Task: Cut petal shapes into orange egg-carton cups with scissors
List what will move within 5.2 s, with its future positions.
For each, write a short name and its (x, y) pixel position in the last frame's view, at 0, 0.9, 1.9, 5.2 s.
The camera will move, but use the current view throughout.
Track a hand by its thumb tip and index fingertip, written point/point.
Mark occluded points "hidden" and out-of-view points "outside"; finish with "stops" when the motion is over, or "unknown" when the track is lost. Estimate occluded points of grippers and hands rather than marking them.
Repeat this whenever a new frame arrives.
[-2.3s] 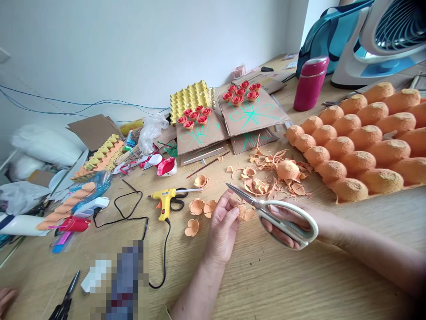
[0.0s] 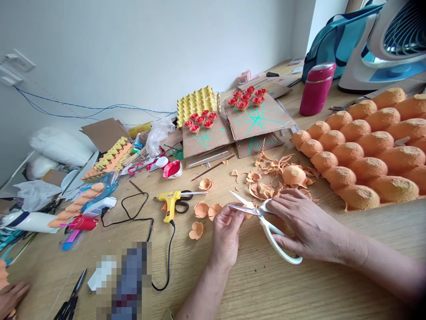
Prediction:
white-handled scissors: (266, 220) (268, 223) (269, 224) (298, 155)
orange egg-carton cup: (246, 210) (246, 212) (243, 211) (268, 184)
left hand: (246, 209)/(246, 207) (244, 211)/(245, 210) (245, 214)/(246, 217) unknown
right hand: (267, 235)/(272, 223) (269, 238)/(278, 233) (271, 237)/(280, 231) (275, 189)/(287, 175)

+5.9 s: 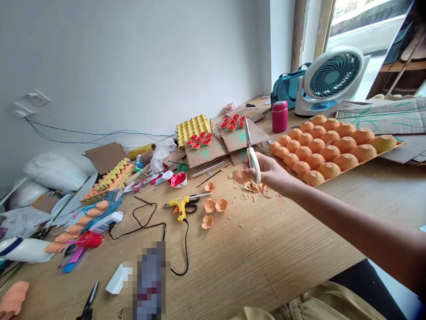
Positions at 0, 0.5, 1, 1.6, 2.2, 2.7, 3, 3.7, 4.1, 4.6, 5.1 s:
white-handled scissors: (252, 156) (293, 164) (252, 183) (254, 203) (255, 209) stops
orange egg-carton cup: (240, 176) (271, 186) (239, 199) (228, 201) (230, 200) (233, 201) (234, 202) (232, 202) (230, 201) (227, 201) (227, 200)
right hand: (243, 173)/(247, 166) (278, 184)/(281, 178) (244, 201)/(248, 194) (254, 210)/(261, 210) (255, 216)/(258, 214) (255, 218)/(259, 215) (254, 217)/(260, 216) (255, 216)/(264, 217) (254, 216)/(263, 219) (256, 215)/(265, 218) (255, 218)/(261, 218)

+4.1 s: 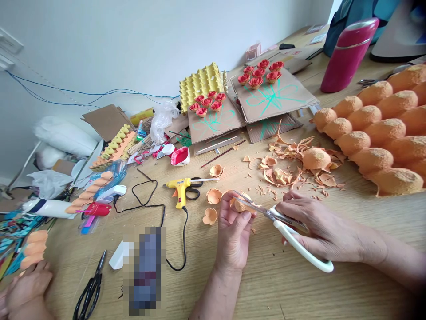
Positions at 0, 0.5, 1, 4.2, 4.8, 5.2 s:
white-handled scissors: (280, 222) (280, 221) (279, 221) (282, 185) (282, 189) (288, 211)
orange egg-carton cup: (242, 204) (238, 204) (237, 202) (261, 209) (270, 224) (252, 212)
left hand: (250, 212)/(236, 196) (240, 208)/(228, 193) (242, 208)/(230, 195) (270, 219)/(248, 192) (272, 220)/(265, 208) (248, 209)/(242, 190)
right hand: (277, 232)/(290, 236) (280, 229)/(292, 235) (277, 233)/(287, 233) (274, 213)/(265, 198) (275, 216)/(285, 214) (286, 208)/(281, 232)

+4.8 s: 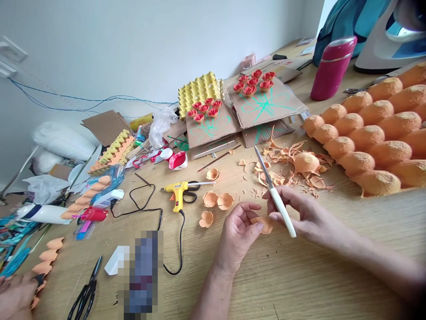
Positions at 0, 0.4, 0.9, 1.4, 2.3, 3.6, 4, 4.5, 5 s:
white-handled scissors: (273, 191) (278, 212) (273, 207) (272, 214) (266, 215) (268, 216) (266, 215) (267, 217) (268, 220)
orange egg-carton cup: (262, 225) (245, 214) (246, 211) (242, 206) (238, 207) (240, 206) (240, 208) (245, 209) (247, 209)
left hand: (264, 221)/(258, 209) (241, 211)/(237, 193) (244, 209)/(243, 204) (240, 209)/(239, 208) (240, 206)/(239, 208) (240, 206)/(238, 208) (241, 207)/(239, 208) (246, 210)/(242, 209) (246, 211)/(244, 209)
right hand: (267, 217)/(276, 215) (275, 209)/(273, 233) (269, 217)/(281, 229) (272, 222)/(284, 225) (267, 225)/(272, 216) (269, 227)/(277, 224) (267, 225)/(273, 218) (269, 230)/(274, 220) (269, 233)/(274, 225)

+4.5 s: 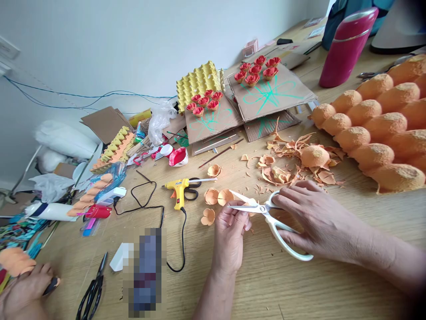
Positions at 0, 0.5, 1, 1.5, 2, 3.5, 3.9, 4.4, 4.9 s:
white-handled scissors: (272, 215) (273, 219) (275, 221) (277, 223) (277, 223) (278, 194) (280, 191) (288, 184) (280, 192)
orange egg-carton cup: (249, 207) (251, 208) (252, 210) (250, 210) (249, 213) (278, 266) (269, 220) (269, 213) (258, 205)
left hand: (249, 208)/(246, 207) (250, 210)/(247, 208) (250, 211)/(247, 209) (248, 211)/(249, 210) (252, 212)/(252, 216) (262, 258)/(266, 238) (269, 223)/(267, 203) (284, 223)/(264, 192) (266, 212)/(250, 193)
right hand: (274, 229)/(280, 218) (275, 232)/(280, 223) (277, 238)/(284, 231) (276, 238)/(285, 232) (278, 240)/(281, 229) (275, 204)/(284, 212) (274, 217)/(275, 208) (277, 211)/(276, 196) (272, 217)/(282, 212)

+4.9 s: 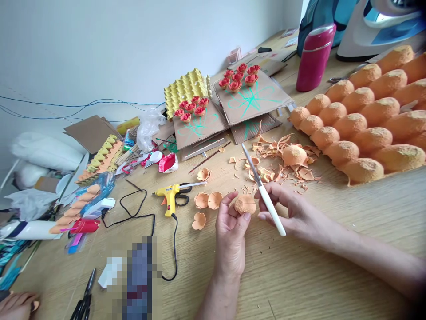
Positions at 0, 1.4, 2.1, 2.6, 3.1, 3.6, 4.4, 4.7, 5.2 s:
white-handled scissors: (263, 191) (258, 221) (262, 225) (262, 226) (261, 225) (260, 222) (270, 189) (270, 188) (264, 188)
orange egg-carton cup: (244, 205) (224, 207) (228, 210) (227, 210) (223, 209) (222, 207) (253, 214) (249, 213) (247, 210)
left hand: (251, 212)/(237, 194) (230, 210)/(219, 200) (237, 213)/(223, 203) (235, 213)/(223, 202) (231, 213)/(216, 199) (227, 211)/(214, 197) (251, 215)/(248, 203) (253, 217)/(243, 202) (248, 209)/(244, 203)
right hand: (256, 215)/(266, 211) (256, 234)/(265, 233) (257, 245)/(261, 237) (256, 239)/(263, 238) (258, 237)/(269, 239) (258, 232)/(274, 238) (259, 220)/(261, 205) (258, 213)/(261, 202) (260, 207)/(272, 207)

